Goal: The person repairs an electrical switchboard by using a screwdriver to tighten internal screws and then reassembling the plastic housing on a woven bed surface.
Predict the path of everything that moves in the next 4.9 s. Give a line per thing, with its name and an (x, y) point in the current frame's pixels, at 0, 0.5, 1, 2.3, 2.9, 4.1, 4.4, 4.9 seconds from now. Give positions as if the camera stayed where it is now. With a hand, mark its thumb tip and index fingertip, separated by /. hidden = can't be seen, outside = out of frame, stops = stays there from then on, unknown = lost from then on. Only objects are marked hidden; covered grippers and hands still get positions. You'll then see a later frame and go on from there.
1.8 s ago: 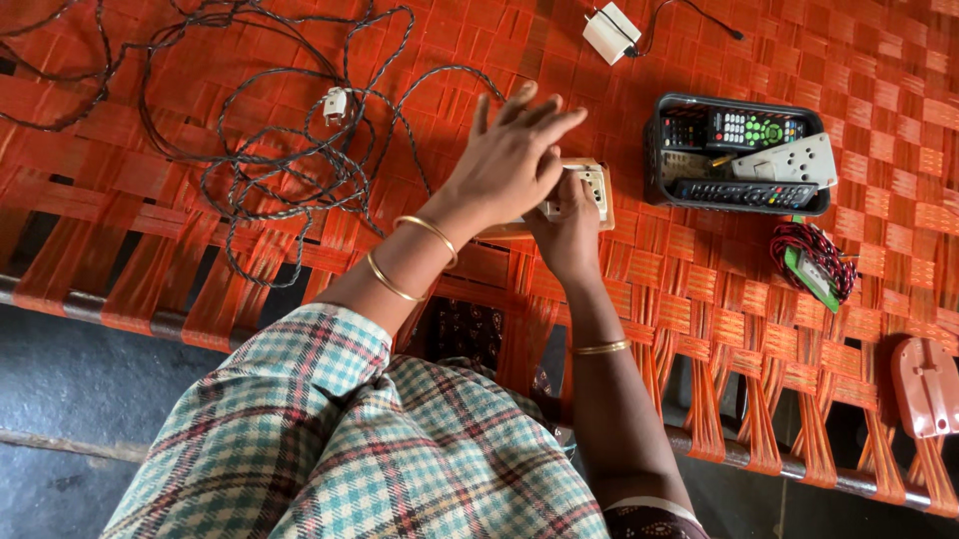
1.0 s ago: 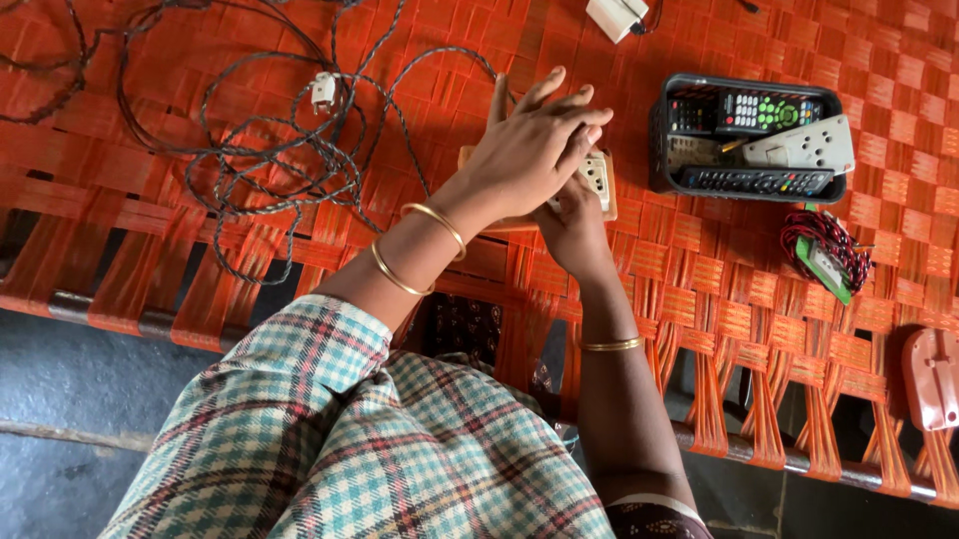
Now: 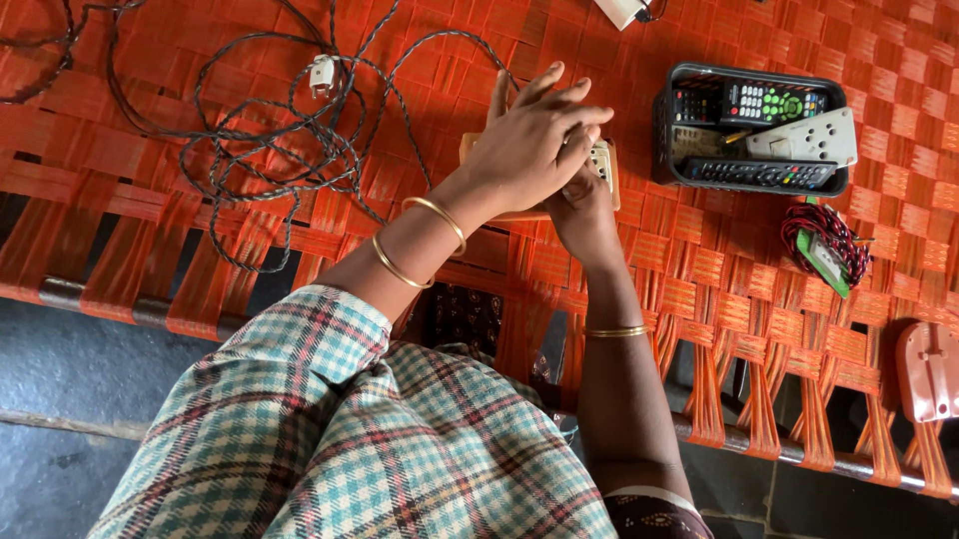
left hand: (587, 136)/(600, 117) (593, 133)/(611, 110) (589, 125)/(598, 99) (601, 132)/(609, 112) (590, 144)/(611, 121) (583, 152)/(608, 118) (565, 136)/(595, 111) (593, 162)/(610, 133)

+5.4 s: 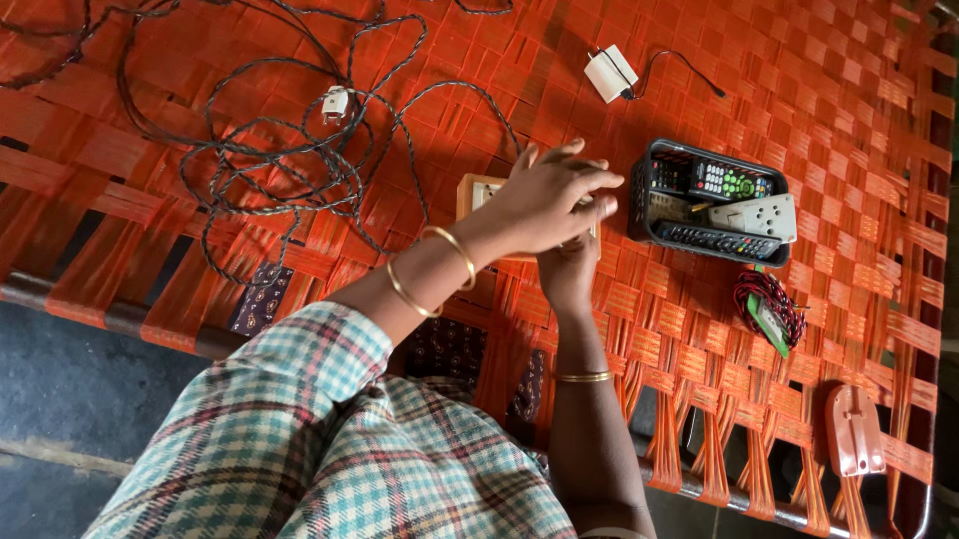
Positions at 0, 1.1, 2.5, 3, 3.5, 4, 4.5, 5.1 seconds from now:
orange and white switchboard: (524, 217) (535, 219) (535, 222) (530, 219) (534, 219) (547, 224) (535, 209) (545, 215)
left hand: (613, 204)/(617, 180) (597, 194)/(616, 176) (602, 199)/(603, 189) (600, 199)/(606, 185) (590, 196)/(604, 176) (590, 211)/(566, 184) (581, 211)/(607, 197) (580, 212)/(585, 204)

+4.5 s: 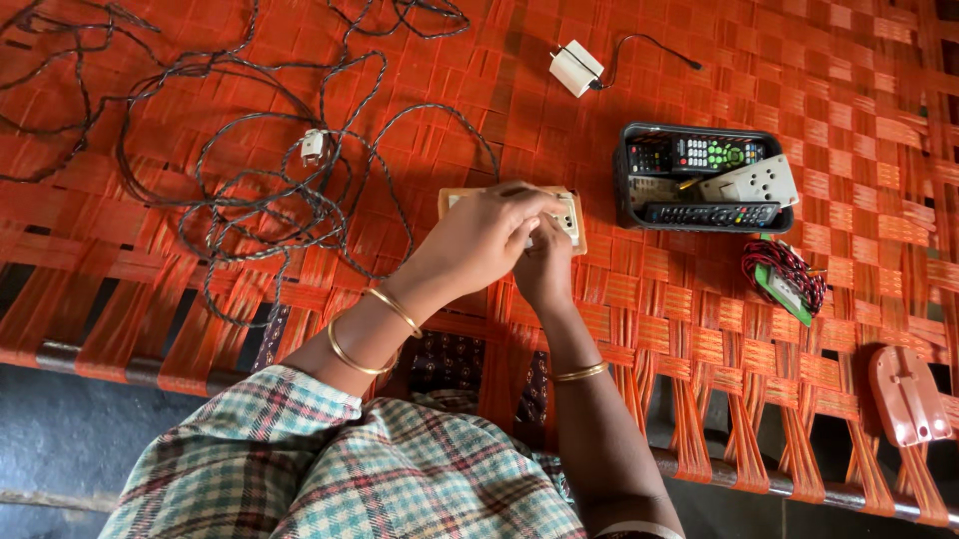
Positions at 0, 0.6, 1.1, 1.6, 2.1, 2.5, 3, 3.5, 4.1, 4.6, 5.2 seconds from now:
orange and white switchboard: (512, 223) (524, 228) (526, 225) (538, 229) (528, 231) (517, 224) (530, 225) (525, 221) (518, 214) (509, 212) (504, 206)
yellow-handled screwdriver: hidden hidden (526, 218) (527, 223) (528, 229) (585, 225) (648, 220) (626, 228) (602, 234) (602, 237) (590, 233)
left hand: (542, 223)/(564, 205) (542, 223)/(545, 215) (549, 226)/(564, 192) (546, 226)/(553, 219) (546, 239)/(551, 220) (532, 249)/(563, 233) (497, 246)/(484, 177) (485, 267)/(461, 166) (478, 261)/(465, 173) (450, 197)/(437, 167) (471, 213)/(458, 191)
right hand: (513, 231)/(517, 219) (510, 236)/(515, 224) (510, 233)/(514, 220) (513, 242)/(518, 228) (511, 241)/(519, 226) (511, 246)/(513, 236) (605, 200)/(602, 196) (592, 203)/(600, 194) (565, 214)/(573, 206) (565, 220)/(570, 213) (552, 216)/(558, 207)

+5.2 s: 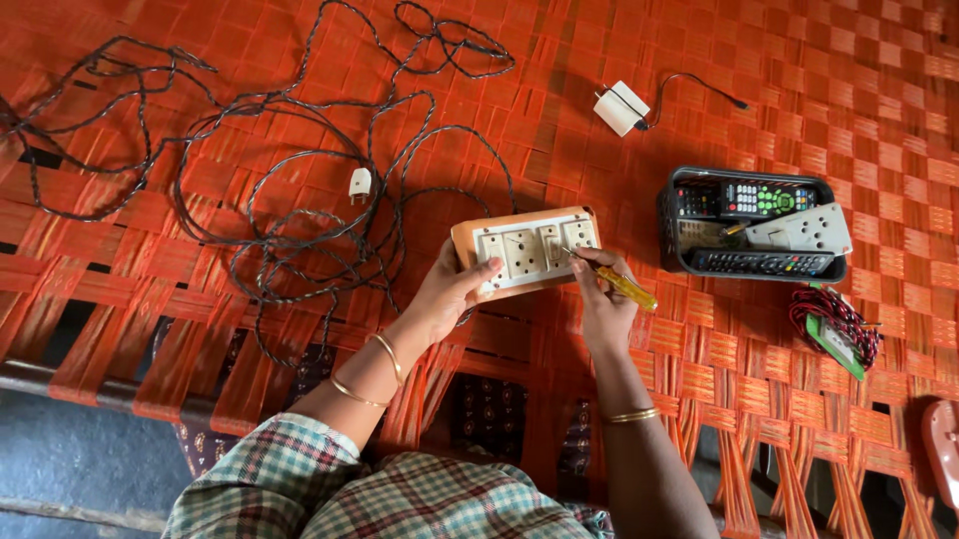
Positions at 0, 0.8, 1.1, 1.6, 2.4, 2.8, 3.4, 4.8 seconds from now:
orange and white switchboard: (527, 253) (520, 248) (122, 220) outside outside (178, 335) (352, 259) (462, 290)
yellow-handled screwdriver: (616, 280) (670, 303) (591, 282) (347, 268) (611, 409) (708, 353) (788, 313) (612, 323)
twisted black cord with white plug: (312, 237) (312, 237) (312, 237) (248, 251) (559, 319) (637, 309) (640, 281) (599, 273)
left hand: (495, 262)/(482, 237) (473, 262)/(464, 234) (77, 368)/(60, 315) unknown
right hand: (576, 262)/(583, 252) (645, 266)/(649, 257) (569, 256)/(569, 248) (335, 287)/(336, 225) (615, 417)/(610, 379) (704, 343)/(718, 320) (806, 291)/(810, 283) (596, 326)/(620, 302)

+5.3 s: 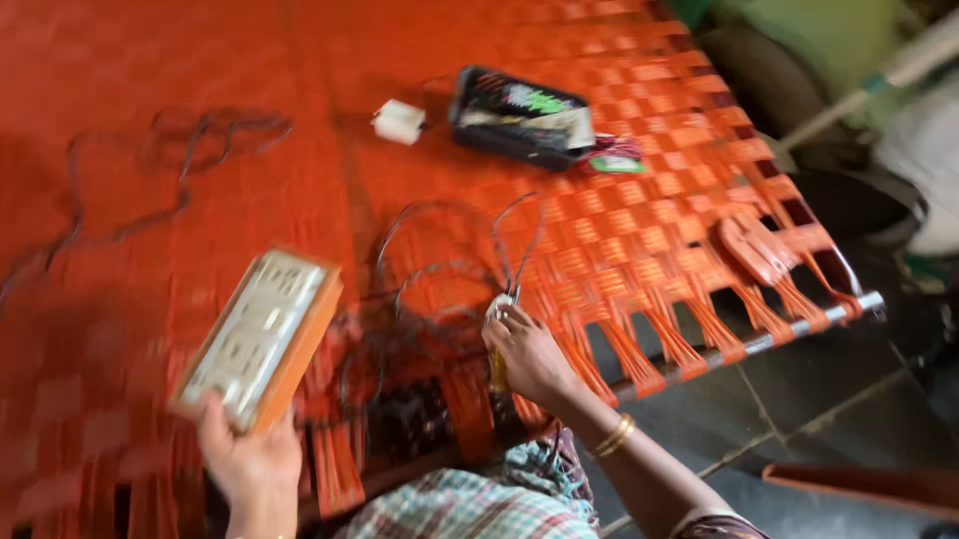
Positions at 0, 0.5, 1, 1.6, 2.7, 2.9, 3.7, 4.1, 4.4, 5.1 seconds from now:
orange and white switchboard: (258, 338) (235, 341) (279, 353) (296, 358) (309, 364) (347, 360) (338, 271) stops
yellow-handled screwdriver: (496, 364) (775, 265) (697, 243) (576, 303) (572, 289) (603, 263) (472, 270) (469, 282) (402, 373) (352, 440)
twisted black cord with white plug: (457, 292) (684, 292) (660, 232) (669, 237) (666, 251) (663, 240) (606, 255) stops
left hand: (204, 400)/(211, 368) (174, 398)/(186, 355) (223, 404)/(217, 367) (235, 403)/(226, 370) (248, 398)/(242, 377) (276, 381)/(272, 364) (287, 296)/(281, 276) (285, 297)/(272, 271) (286, 300)/(274, 270) (282, 305)/(268, 271)
right hand: (502, 360)/(491, 338) (771, 243)/(771, 243) (697, 241)/(700, 216) (578, 297)/(583, 291) (558, 281)/(577, 265) (584, 256)/(614, 243) (455, 253)/(457, 246) (442, 272)/(441, 267) (372, 366)/(363, 362) (343, 437)/(319, 429)

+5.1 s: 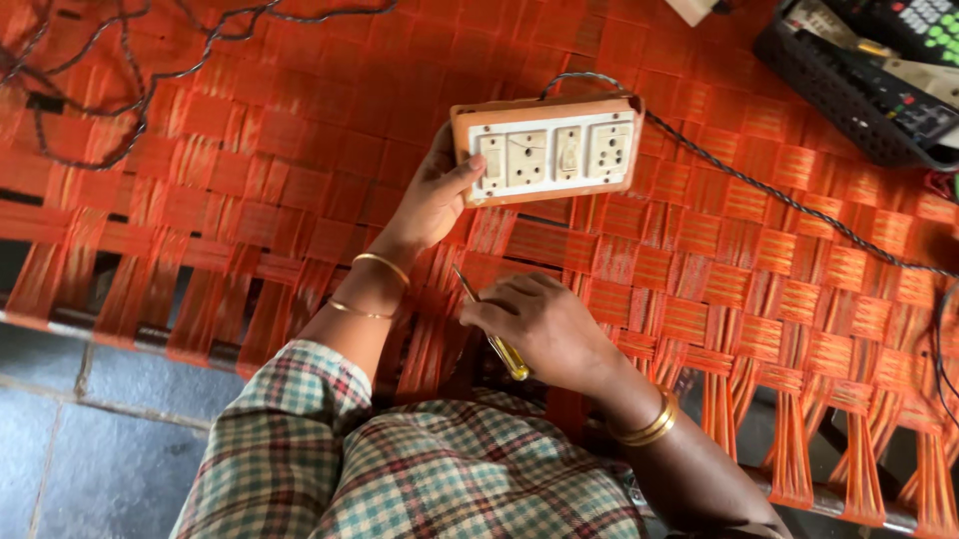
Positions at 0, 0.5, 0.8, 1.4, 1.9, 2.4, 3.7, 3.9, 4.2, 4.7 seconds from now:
yellow-handled screwdriver: (496, 335) (500, 327) (500, 331) (501, 330) (537, 254) (575, 265) (572, 247) (584, 245) (613, 239) (603, 237)
left hand: (478, 162)/(477, 116) (477, 162)/(477, 118) (479, 163)/(476, 117) (489, 172)/(481, 121) (487, 166)/(481, 123) (493, 169)/(485, 132) (499, 184)/(484, 136) stops
right hand: (489, 328)/(471, 310) (491, 320)/(476, 301) (487, 323)/(475, 304) (488, 322)/(475, 302) (509, 301)/(515, 216) (568, 274)/(556, 235) (575, 257)/(573, 222) (592, 254)/(586, 232) (613, 246)/(621, 219) (599, 246)/(607, 219)

